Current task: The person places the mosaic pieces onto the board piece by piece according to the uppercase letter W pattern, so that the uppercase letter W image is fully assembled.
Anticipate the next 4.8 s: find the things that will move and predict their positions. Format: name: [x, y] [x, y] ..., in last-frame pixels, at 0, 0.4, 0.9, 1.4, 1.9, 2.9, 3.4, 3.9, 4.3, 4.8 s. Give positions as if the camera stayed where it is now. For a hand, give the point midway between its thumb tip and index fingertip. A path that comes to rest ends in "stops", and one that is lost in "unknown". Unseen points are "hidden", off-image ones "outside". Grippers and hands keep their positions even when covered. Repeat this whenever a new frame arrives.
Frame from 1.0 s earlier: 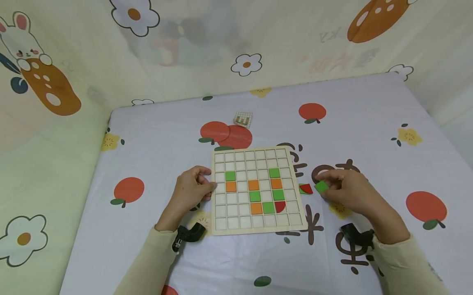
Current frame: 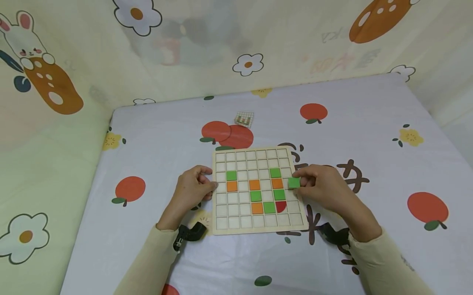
green square tile: [294, 183] [267, 186] [245, 193] [235, 195] stops
red-pink quarter-circle tile: [307, 188] [307, 188] [307, 188] [307, 188] [307, 188] [307, 188] [307, 188] [307, 188] [309, 186] [296, 187]
right hand: [300, 184] [274, 187] [254, 193] [245, 195] [242, 197] [240, 196] [276, 183] [310, 186] [311, 188] [300, 188]

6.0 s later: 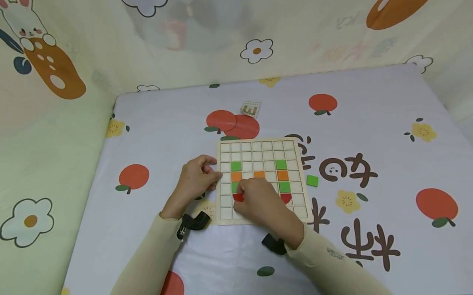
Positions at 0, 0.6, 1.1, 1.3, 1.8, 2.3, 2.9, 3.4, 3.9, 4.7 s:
green square tile: [313, 180] [313, 180] [313, 180] [313, 180] [313, 180] [313, 180] [315, 183] [313, 182] [313, 179] [260, 193]
right hand: [248, 200] [246, 200] [244, 196] [243, 190] [250, 182] [315, 176] [319, 186] [318, 179] [318, 179] [267, 194]

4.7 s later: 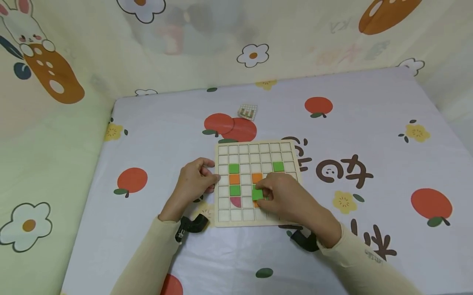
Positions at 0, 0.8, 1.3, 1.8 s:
green square tile: [257, 194] [248, 201] stops
right hand: [265, 195] [257, 202] stops

